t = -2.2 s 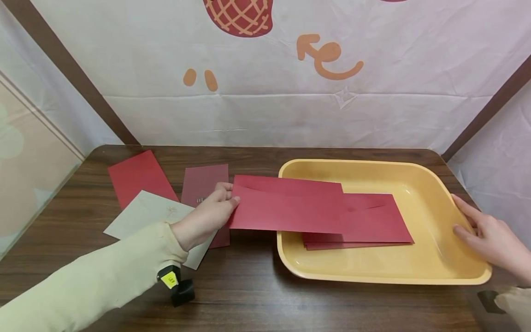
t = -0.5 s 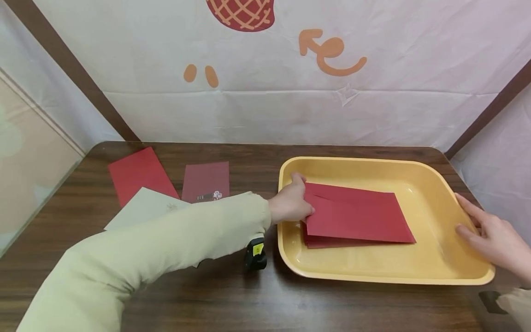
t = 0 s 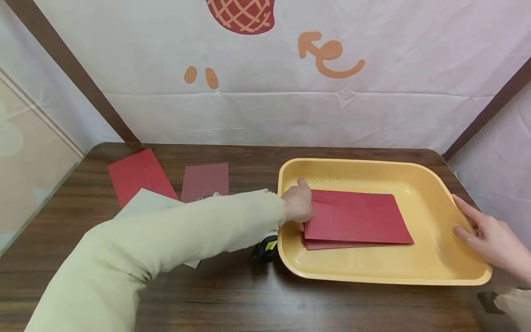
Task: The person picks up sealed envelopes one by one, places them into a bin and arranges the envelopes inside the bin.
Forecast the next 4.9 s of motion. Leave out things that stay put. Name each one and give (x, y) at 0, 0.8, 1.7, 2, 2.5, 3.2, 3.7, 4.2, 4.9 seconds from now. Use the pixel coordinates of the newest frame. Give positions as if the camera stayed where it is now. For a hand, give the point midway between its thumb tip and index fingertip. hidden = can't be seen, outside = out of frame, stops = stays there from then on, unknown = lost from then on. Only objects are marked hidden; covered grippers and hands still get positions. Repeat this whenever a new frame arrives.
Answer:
light grey envelope with gold seal: (164, 226) (164, 226) (164, 226) (164, 226) (164, 226) (168, 224) (182, 221) stops
left hand: (296, 198) (295, 196) (248, 197) (210, 204) (179, 226) (186, 227) (200, 218) (193, 212) (146, 217)

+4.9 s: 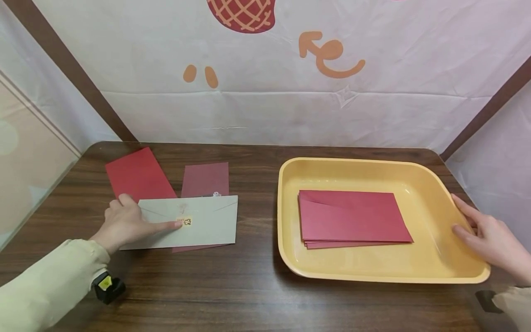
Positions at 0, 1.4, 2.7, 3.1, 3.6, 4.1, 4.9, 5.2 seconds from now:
light grey envelope with gold seal: (182, 222) (183, 220) (213, 193) (253, 196) (304, 198) (337, 202) (355, 212) (353, 215)
left hand: (146, 218) (133, 209) (151, 173) (192, 176) (242, 183) (280, 191) (300, 187) (298, 194)

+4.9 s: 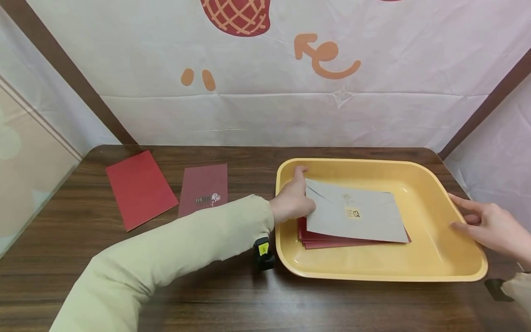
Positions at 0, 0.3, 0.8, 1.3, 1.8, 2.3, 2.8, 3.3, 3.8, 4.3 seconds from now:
left hand: (298, 188) (295, 194) (295, 197) (296, 203) (301, 197) (254, 204) (198, 214) (186, 212) (188, 213) (189, 215)

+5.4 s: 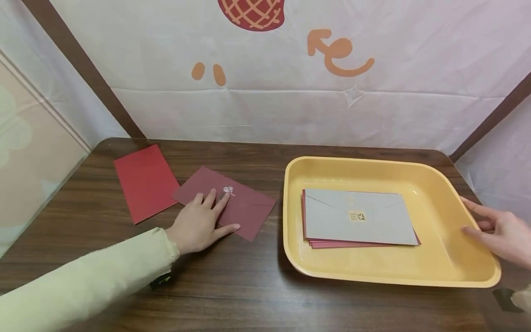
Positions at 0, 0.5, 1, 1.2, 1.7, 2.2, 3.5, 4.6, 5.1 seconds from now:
maroon envelope with silver emblem: (225, 202) (224, 201) (225, 201) (227, 201) (232, 209) (232, 209) (234, 208) (222, 196) (218, 184)
left hand: (223, 210) (224, 206) (207, 200) (208, 203) (212, 211) (210, 207) (192, 204) (166, 181) (159, 176)

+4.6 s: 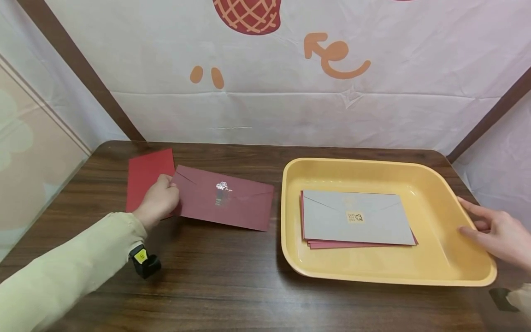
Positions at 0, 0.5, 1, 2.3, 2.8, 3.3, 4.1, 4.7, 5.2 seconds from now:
maroon envelope with silver emblem: (221, 197) (217, 186) hidden (318, 197) (346, 204) (356, 212) (353, 216) stops

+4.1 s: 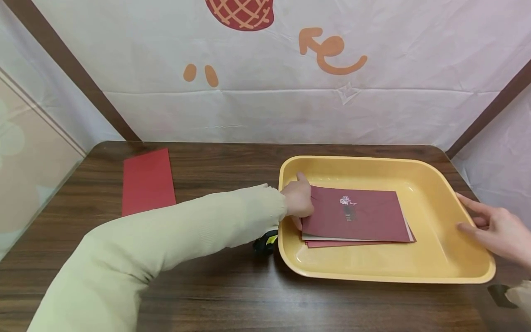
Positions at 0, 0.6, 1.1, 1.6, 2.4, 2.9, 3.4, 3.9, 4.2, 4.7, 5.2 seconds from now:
plain bright red envelope: (149, 186) (149, 186) (149, 186) (149, 186) (149, 186) (149, 187) (146, 197) (154, 200) (154, 201) (156, 200) (164, 200)
left hand: (295, 192) (298, 195) (299, 192) (267, 189) (168, 191) (144, 201) (147, 207) (167, 201) (168, 198) (134, 193) (137, 198)

